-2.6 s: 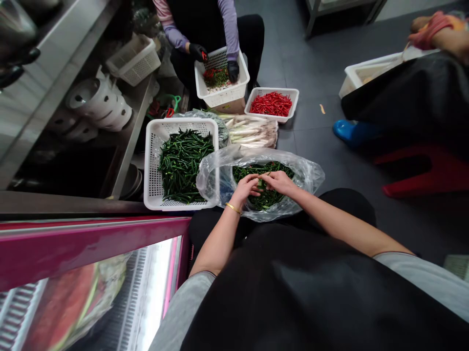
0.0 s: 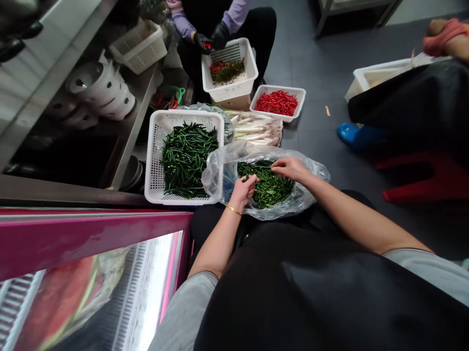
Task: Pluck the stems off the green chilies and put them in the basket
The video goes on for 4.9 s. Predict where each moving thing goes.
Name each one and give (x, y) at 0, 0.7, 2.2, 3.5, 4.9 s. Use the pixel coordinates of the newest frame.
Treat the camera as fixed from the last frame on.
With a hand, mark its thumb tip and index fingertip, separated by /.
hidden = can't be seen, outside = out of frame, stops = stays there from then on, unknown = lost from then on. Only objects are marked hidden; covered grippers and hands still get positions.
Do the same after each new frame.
handful of green chilies: (248, 182) (245, 186) (247, 174) (259, 177) (258, 181)
left hand: (260, 176)/(259, 181) (252, 180)/(251, 183) (257, 171)/(254, 169) (269, 179)/(264, 178) (269, 182)/(266, 181)
right hand: (270, 169)/(270, 171) (268, 167)/(267, 167) (258, 166)/(258, 167) (264, 167)/(267, 172) (264, 175)/(266, 177)

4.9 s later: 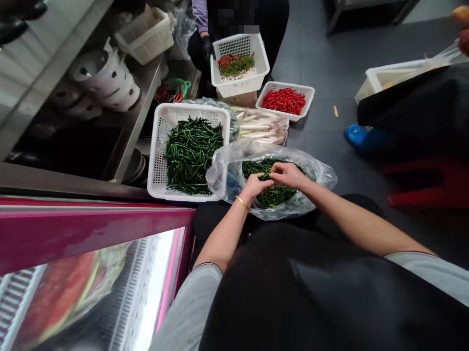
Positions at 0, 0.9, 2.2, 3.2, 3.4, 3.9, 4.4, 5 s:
handful of green chilies: (263, 179) (242, 178) (241, 175) (253, 183) (262, 186) (254, 183) (261, 173) (265, 179)
left hand: (275, 181)/(271, 180) (254, 170)/(249, 174) (246, 167)/(245, 166) (266, 176)/(261, 177) (274, 178)/(268, 179) (265, 188)/(261, 182) (267, 181)/(267, 174) (277, 184)/(270, 180)
right hand: (269, 173)/(271, 176) (263, 167)/(266, 168) (292, 178)/(285, 173) (287, 182)/(292, 185) (274, 189)/(281, 196) (261, 180)/(265, 185) (286, 160)/(286, 169) (278, 184)/(276, 186)

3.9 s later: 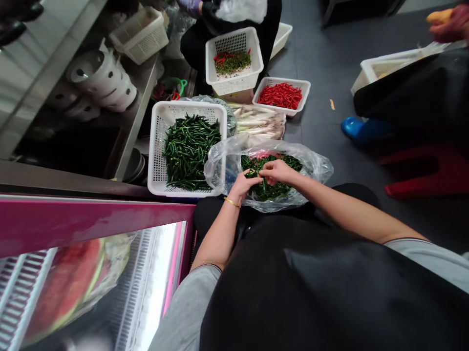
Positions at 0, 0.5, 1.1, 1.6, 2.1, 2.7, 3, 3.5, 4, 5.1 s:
handful of green chilies: (252, 175) (257, 165) (262, 172) (239, 172) (261, 177) (248, 176) (256, 182) (260, 193) (259, 179) (259, 176)
left hand: (262, 180)/(259, 175) (264, 172)/(264, 166) (274, 175)/(268, 172) (249, 166)/(244, 164) (273, 178)/(266, 175) (258, 171)/(255, 170) (268, 178)/(264, 178) (267, 192)/(267, 187) (269, 179)/(262, 177) (275, 182)/(268, 177)
right hand: (258, 173)/(263, 178) (282, 152)/(282, 161) (276, 177)/(274, 178) (283, 183)/(287, 184) (274, 181)/(274, 180) (275, 156)/(275, 157) (272, 187)/(270, 188) (279, 178)/(289, 188) (271, 185)/(278, 191) (266, 168)/(271, 175)

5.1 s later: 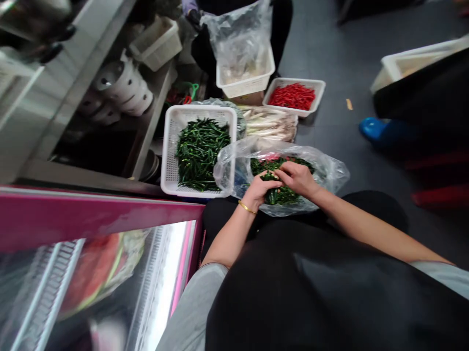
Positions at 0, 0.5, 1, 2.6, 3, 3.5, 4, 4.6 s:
clear plastic bag of green chilies: (281, 179) (281, 179) (281, 178) (373, 166) (344, 178) (295, 171) (290, 171) (296, 175)
handful of green chilies: (269, 178) (182, 138) hidden hidden hidden hidden hidden hidden
left hand: (286, 185)/(278, 179) (186, 121)/(179, 125) (238, 171)/(231, 168) (311, 69)/(312, 79) (245, 160)/(230, 143) (277, 149)/(260, 144) unknown
right hand: (277, 171)/(282, 177) (284, 188)/(286, 189) (319, 176)/(327, 172) outside (406, 151)/(444, 95) (335, 156)/(337, 143) (329, 163)/(332, 154) (324, 188)/(324, 192)

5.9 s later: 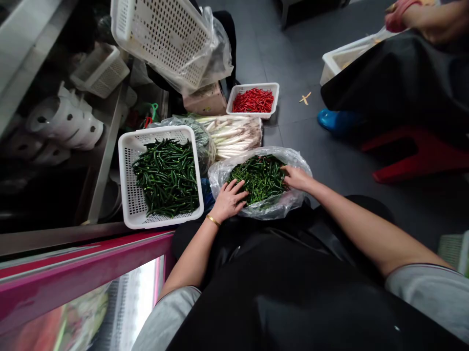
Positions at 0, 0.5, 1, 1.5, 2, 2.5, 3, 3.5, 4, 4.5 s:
handful of green chilies: hidden hidden hidden hidden hidden hidden (243, 185) (244, 199) (253, 185) (236, 196)
left hand: (244, 203)/(249, 194) (246, 191)/(251, 184) (251, 180)/(253, 177) (244, 185)/(246, 179) (237, 187)/(240, 184) (255, 184)/(256, 182) (249, 183)/(249, 184) (253, 190)/(252, 199) (265, 188)/(262, 190) (241, 196)/(245, 193)
right hand: (285, 176)/(279, 168) (267, 199)/(257, 189) (282, 177)/(277, 176) (274, 171)/(269, 169) (268, 176)/(267, 176) (262, 177)/(263, 175) (265, 178)/(265, 177) (279, 188)/(283, 185) (259, 178)/(261, 180) (273, 192)/(269, 191)

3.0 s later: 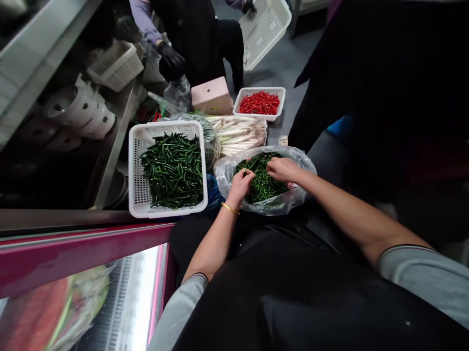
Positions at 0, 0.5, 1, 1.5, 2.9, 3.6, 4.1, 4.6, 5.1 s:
handful of green chilies: (248, 177) (248, 190) (258, 178) (241, 187) (252, 185) (253, 198) (244, 189) (244, 190) (248, 180)
left hand: (254, 175)/(254, 177) (258, 182)/(256, 191) (270, 180)/(267, 182) (247, 187)/(250, 184) (261, 177)/(260, 178) (255, 182)/(256, 187) (250, 179)/(250, 179) (253, 177)/(252, 183) (265, 182)/(261, 178)
right hand: (269, 172)/(269, 173) (282, 184)/(286, 181) (264, 170)/(266, 173) (276, 187)/(272, 186) (280, 177)/(282, 180) (264, 204)/(267, 209) (282, 178)/(285, 180) (278, 178)/(281, 176) (267, 172)/(271, 176)

